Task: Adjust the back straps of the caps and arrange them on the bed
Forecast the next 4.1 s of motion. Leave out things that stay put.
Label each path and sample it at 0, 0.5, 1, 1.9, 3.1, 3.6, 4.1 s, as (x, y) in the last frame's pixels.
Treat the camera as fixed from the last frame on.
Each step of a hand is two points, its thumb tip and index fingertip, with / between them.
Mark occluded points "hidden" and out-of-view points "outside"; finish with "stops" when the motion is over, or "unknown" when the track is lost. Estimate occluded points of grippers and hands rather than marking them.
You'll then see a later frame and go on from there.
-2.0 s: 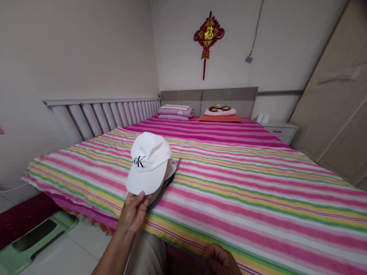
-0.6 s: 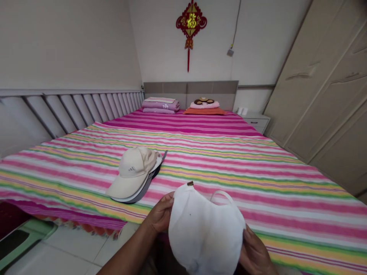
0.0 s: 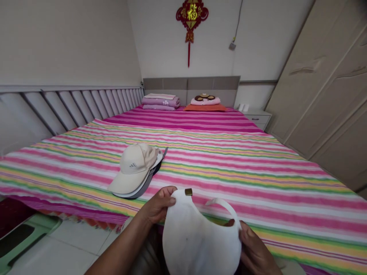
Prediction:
white CK cap: (201, 241) (194, 245) (192, 249) (198, 249) (198, 250) (199, 252) (199, 254)
left hand: (176, 201)/(178, 198) (184, 195)/(181, 192) (196, 196)/(190, 196) (209, 210)/(207, 197) (199, 199)/(199, 192) (204, 207)/(203, 196) (202, 204)/(202, 196)
right hand: (237, 233)/(226, 225) (245, 230)/(240, 235) (241, 211)/(232, 208) (213, 197)/(218, 210) (213, 201)/(218, 218) (211, 202)/(215, 218) (212, 203)/(215, 213)

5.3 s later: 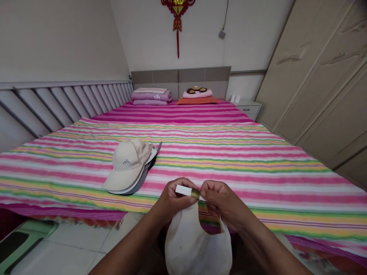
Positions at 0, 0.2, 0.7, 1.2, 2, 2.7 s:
white CK cap: (196, 244) (196, 246) (197, 252) (199, 235) (205, 235) (211, 227)
left hand: (196, 201)/(196, 191) (193, 197)/(195, 190) (192, 199)/(193, 201) (182, 187)/(177, 190) (185, 180)/(182, 187) (183, 193)/(191, 190)
right hand: (199, 190)/(206, 197) (202, 189)/(205, 198) (204, 190)/(208, 206) (217, 197)/(213, 206) (244, 211)/(218, 214) (235, 192)/(221, 192)

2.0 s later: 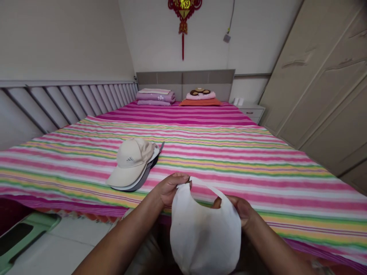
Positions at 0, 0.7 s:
white CK cap: (205, 231) (211, 225)
left hand: (187, 178)/(184, 184) (184, 191)/(192, 189)
right hand: (244, 209)/(218, 211) (236, 191)/(222, 191)

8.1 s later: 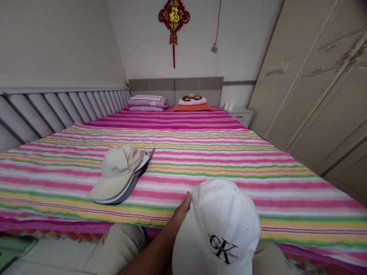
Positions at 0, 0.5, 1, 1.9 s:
white CK cap: (218, 229) (209, 222) (210, 204) (256, 172)
left hand: (191, 191)/(210, 197) (183, 188)/(207, 194) (185, 183)/(203, 184) (174, 207)/(181, 205)

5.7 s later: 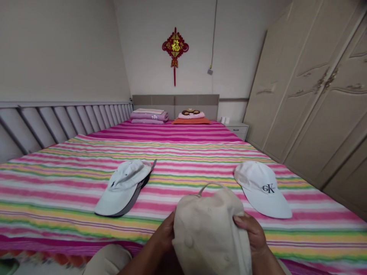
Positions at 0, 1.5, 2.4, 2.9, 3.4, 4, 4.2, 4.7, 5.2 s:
beige cap: (211, 233) outside outside (198, 270) (198, 265) (203, 268) stops
right hand: (232, 219)/(222, 211) (249, 265)/(222, 252) (212, 239)/(209, 237) (206, 224)/(211, 234) (216, 210)/(215, 232) (214, 219)/(221, 231) (214, 220)/(220, 230) (212, 218)/(220, 232) (210, 220)/(218, 232)

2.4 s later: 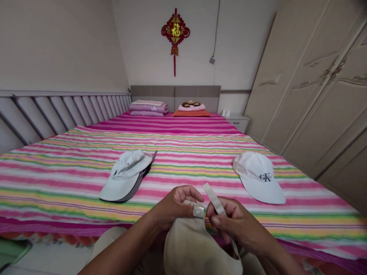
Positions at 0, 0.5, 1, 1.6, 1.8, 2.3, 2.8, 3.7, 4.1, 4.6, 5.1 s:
beige cap: (198, 248) (198, 244) (198, 240) (203, 242) (203, 244) (204, 242) (204, 244) (205, 245) (204, 246) stops
left hand: (199, 211)/(200, 201) (205, 213)/(202, 205) (197, 199)/(199, 199) (197, 194)/(198, 195) (197, 194)/(198, 194) (199, 198)/(198, 195) (202, 204)/(201, 199) (205, 210)/(203, 202) (204, 211)/(202, 202) (205, 212)/(204, 202) (201, 212)/(200, 203)
right hand: (212, 218)/(209, 217) (206, 205)/(210, 214) (215, 193)/(214, 213) (214, 201)/(220, 212) (213, 202)/(219, 211) (212, 201)/(219, 213) (210, 202)/(217, 213) (210, 203)/(215, 210) (209, 202)/(214, 211) (207, 204)/(211, 210) (206, 205)/(210, 212)

